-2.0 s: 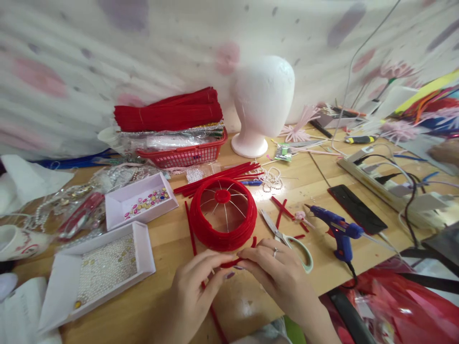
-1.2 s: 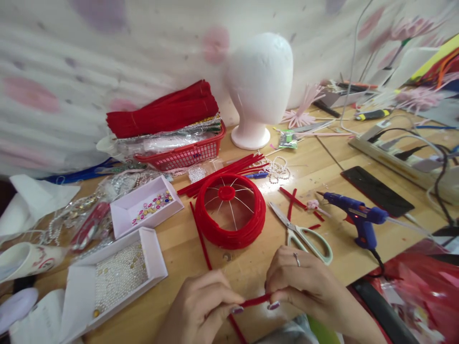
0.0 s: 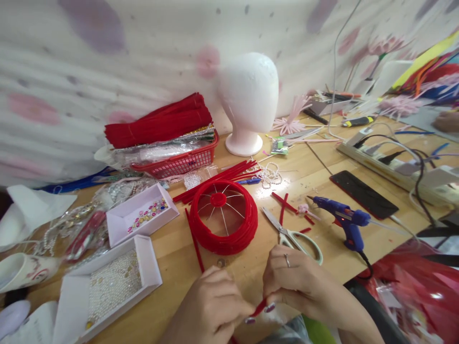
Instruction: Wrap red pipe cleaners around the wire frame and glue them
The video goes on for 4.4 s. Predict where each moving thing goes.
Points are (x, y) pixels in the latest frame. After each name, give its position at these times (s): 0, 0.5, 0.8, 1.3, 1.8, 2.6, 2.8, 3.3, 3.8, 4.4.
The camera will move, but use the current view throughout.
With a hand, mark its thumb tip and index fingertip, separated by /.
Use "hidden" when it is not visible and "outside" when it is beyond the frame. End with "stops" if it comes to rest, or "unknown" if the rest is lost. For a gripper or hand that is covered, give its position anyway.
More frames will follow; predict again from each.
short red pipe cleaner piece: (259, 309) (247, 267) (242, 266) (232, 254) (227, 241) (229, 237) (229, 237) (233, 236) stops
left hand: (246, 301)/(254, 320) (233, 273)/(244, 278) (235, 267)/(247, 267) (216, 257)/(229, 246) (209, 243)/(219, 233) (220, 251)/(223, 230) (220, 252)/(223, 231) (215, 249)/(220, 230) (216, 252)/(223, 233) (216, 249)/(221, 224)
right hand: (263, 301)/(264, 305) (269, 279)/(259, 267) (258, 272)/(242, 265) (250, 248)/(241, 252) (237, 236)/(231, 233) (240, 237)/(229, 231) (241, 236)/(230, 231) (251, 234)/(239, 227) (252, 235)/(239, 225) (251, 235)/(238, 223)

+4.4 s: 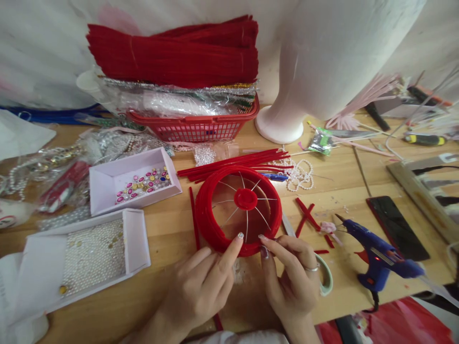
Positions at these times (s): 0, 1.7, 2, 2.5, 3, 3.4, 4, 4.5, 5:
short red pipe cleaner piece: (251, 248) (244, 252) (246, 257) (244, 258) (195, 269) (199, 264) (205, 265) (209, 267) (211, 268)
blue hot glue gun: (378, 253) (378, 253) (378, 253) (386, 256) (350, 268) (301, 285) (297, 290) (302, 295) (303, 304)
left hand: (224, 257)/(241, 235) (250, 256)/(244, 242) (260, 268)/(238, 241) (234, 263)/(241, 262) (189, 281)/(194, 291) (194, 278)/(195, 297) (196, 277)/(200, 294) (200, 280)/(204, 294) (202, 281)/(206, 296)
right hand: (268, 249)/(262, 237) (364, 258)/(375, 256) (360, 252)/(365, 250) (369, 255)/(376, 272) unknown

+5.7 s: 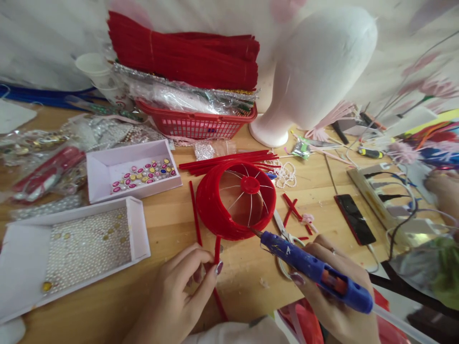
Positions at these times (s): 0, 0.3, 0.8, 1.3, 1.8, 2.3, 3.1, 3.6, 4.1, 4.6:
short red pipe cleaner piece: (217, 250) (218, 251) (218, 251) (219, 251) (219, 252) (221, 253) (221, 253) (225, 253) (240, 267) (267, 305)
blue hot glue gun: (316, 270) (317, 272) (315, 271) (316, 275) (329, 261) (326, 260) (324, 262) (338, 242) (346, 230) (346, 230)
left hand: (211, 263)/(213, 276) (213, 262)/(215, 275) (212, 263)/(214, 275) (214, 265)/(216, 278) (216, 264)/(216, 278) (218, 264)/(219, 279) (218, 264)/(219, 279) (219, 265)/(223, 272) (230, 280)/(239, 287) (251, 305)/(265, 309)
right hand: (288, 265)/(298, 273) (287, 266)/(299, 274) (287, 267)/(296, 271) (290, 271)/(299, 271) (302, 254)/(310, 265) stops

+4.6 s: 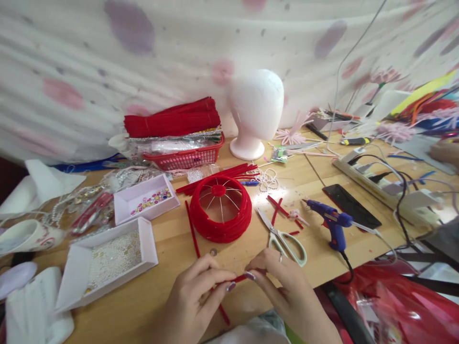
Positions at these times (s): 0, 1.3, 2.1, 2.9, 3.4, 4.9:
short red pipe cleaner piece: (240, 278) (220, 224) (226, 222) stops
left hand: (226, 278)/(238, 280) (189, 244)/(197, 230) (202, 244)/(210, 226) (211, 242)/(217, 221) stops
right hand: (250, 270)/(245, 270) (248, 214)/(239, 219) (249, 211)/(240, 216) (250, 212)/(239, 218) (245, 211)/(237, 217) (244, 222)/(234, 217)

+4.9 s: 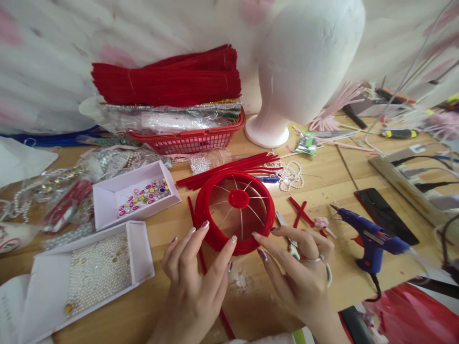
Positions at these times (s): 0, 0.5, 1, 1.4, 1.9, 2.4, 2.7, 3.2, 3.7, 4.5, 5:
left hand: (220, 260)/(232, 242) (219, 260)/(233, 241) (222, 261)/(234, 240) (219, 261)/(234, 244) (218, 260)/(232, 244) (216, 271)/(228, 249) (222, 278)/(223, 250) (224, 276)/(222, 245) (223, 273)/(220, 240) (220, 266)/(224, 238) (217, 266)/(225, 239)
right hand: (270, 246)/(257, 238) (270, 256)/(257, 242) (267, 254)/(256, 241) (263, 256)/(255, 239) (257, 255)/(253, 236) (254, 254)/(252, 236) (254, 255)/(252, 237) (251, 257)/(251, 237) stops

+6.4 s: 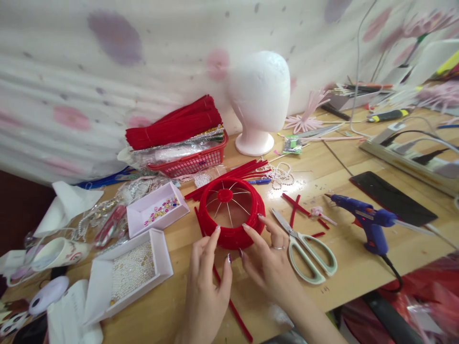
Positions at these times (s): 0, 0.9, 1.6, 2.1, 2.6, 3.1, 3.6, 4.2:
left hand: (221, 257)/(218, 228) (220, 254)/(217, 226) (218, 254)/(218, 228) (219, 254)/(219, 226) (221, 260)/(227, 239) (223, 261)/(235, 259) (226, 260)/(235, 262) (236, 264)/(238, 266)
right hand: (249, 249)/(243, 227) (246, 243)/(244, 221) (248, 246)/(243, 221) (248, 248)/(242, 223) (249, 249)/(241, 225) (255, 248)/(254, 224) (253, 247)/(247, 225) (252, 246)/(242, 223)

